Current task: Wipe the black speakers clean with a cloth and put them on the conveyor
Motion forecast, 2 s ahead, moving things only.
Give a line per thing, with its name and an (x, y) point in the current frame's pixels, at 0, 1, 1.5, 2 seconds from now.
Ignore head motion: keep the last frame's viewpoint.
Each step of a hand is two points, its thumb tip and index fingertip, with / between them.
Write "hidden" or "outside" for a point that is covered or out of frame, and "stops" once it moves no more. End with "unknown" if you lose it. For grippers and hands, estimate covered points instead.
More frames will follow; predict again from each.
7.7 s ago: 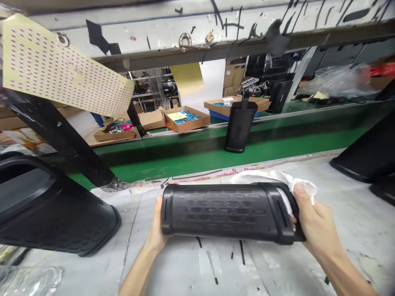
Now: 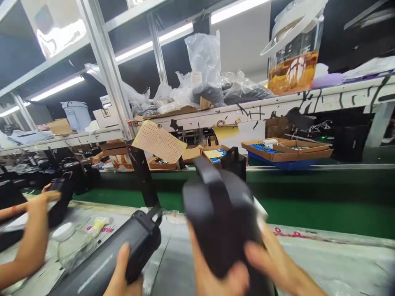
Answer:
black speaker with handle: (225, 230) (228, 233) (227, 243) (226, 253)
white cloth: (260, 210) (248, 203) (243, 200) (224, 215)
right hand: (238, 219)/(228, 192) (244, 198)/(217, 214) (245, 199)/(242, 191) (236, 229)/(227, 228)

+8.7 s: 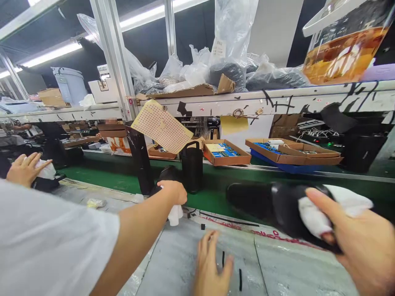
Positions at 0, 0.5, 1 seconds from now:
black speaker with handle: hidden (237, 179) (237, 188)
white cloth: hidden (240, 197) (205, 223)

